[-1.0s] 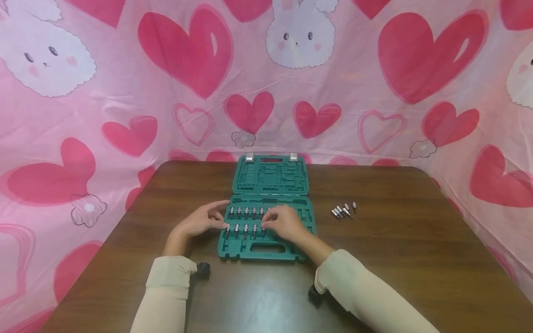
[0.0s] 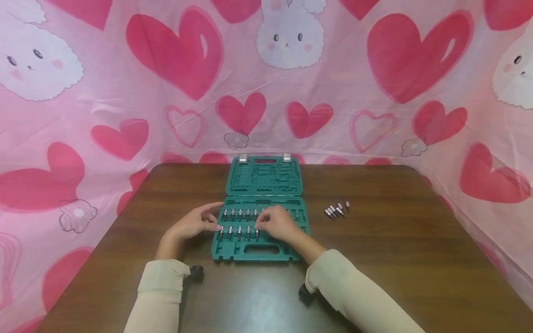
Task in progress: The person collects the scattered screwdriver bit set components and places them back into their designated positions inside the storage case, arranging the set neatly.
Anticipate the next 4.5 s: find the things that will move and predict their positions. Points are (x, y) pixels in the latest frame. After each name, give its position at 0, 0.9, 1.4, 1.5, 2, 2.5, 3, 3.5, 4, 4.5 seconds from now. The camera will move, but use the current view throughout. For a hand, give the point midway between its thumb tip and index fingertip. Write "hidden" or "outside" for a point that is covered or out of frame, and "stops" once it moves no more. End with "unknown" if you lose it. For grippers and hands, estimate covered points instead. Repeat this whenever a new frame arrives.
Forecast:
right hand: (255, 228) (255, 228) (255, 227) (255, 226) (265, 220) (277, 213) (292, 207) (305, 206) (315, 203) (328, 198)

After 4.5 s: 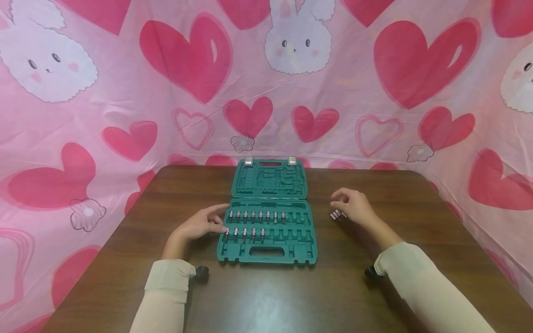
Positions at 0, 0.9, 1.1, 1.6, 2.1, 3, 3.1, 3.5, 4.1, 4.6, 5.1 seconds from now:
short chrome bit socket: (353, 209) (353, 209) (353, 209) (354, 208) (355, 207) (338, 204) (336, 204) (327, 206) (315, 211) (307, 214) (295, 215)
right hand: (333, 202) (352, 204) (354, 207) (354, 210) (355, 209) (339, 205) (336, 206) (326, 208) (314, 213) (306, 216) (295, 217)

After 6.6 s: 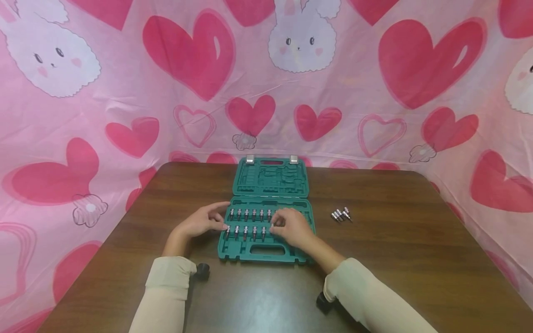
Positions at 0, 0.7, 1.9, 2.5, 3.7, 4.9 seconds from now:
right hand: (270, 230) (270, 229) (270, 229) (270, 228) (286, 223) (309, 218)

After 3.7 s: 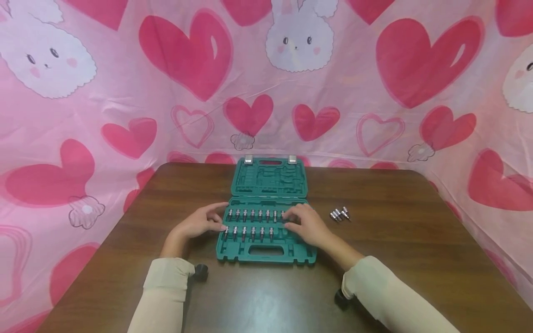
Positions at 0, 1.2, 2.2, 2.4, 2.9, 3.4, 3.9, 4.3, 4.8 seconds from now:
right hand: (284, 224) (308, 218) (326, 213) (328, 213) (335, 212) (342, 209) (345, 209) (347, 210) (349, 212)

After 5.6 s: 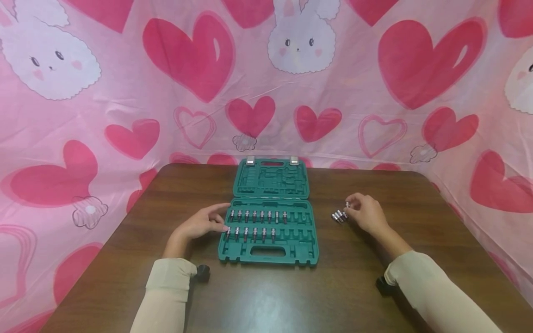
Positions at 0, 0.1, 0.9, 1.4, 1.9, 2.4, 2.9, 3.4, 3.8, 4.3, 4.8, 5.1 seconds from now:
chrome socket with dark bit: (347, 204) (346, 204) (329, 207) (321, 209) (311, 212) (302, 216) (296, 219) (289, 221) (285, 222) (282, 227) (281, 230) (282, 232)
right hand: (348, 207) (347, 206) (329, 209) (320, 211) (311, 215) (301, 219) (295, 222) (287, 223) (284, 224) (280, 230) stops

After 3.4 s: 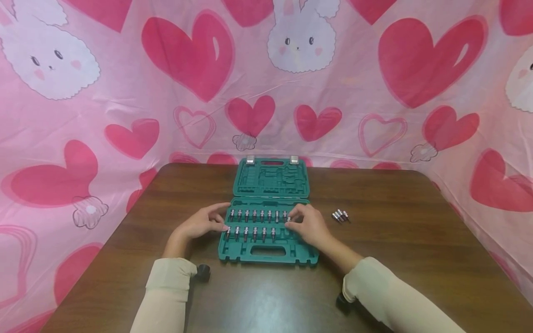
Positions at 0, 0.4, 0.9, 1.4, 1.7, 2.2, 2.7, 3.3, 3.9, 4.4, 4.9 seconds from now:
chrome socket with dark bit: (289, 220) (286, 221) (282, 227) (281, 229) (282, 232) stops
right hand: (287, 223) (284, 224) (280, 230) stops

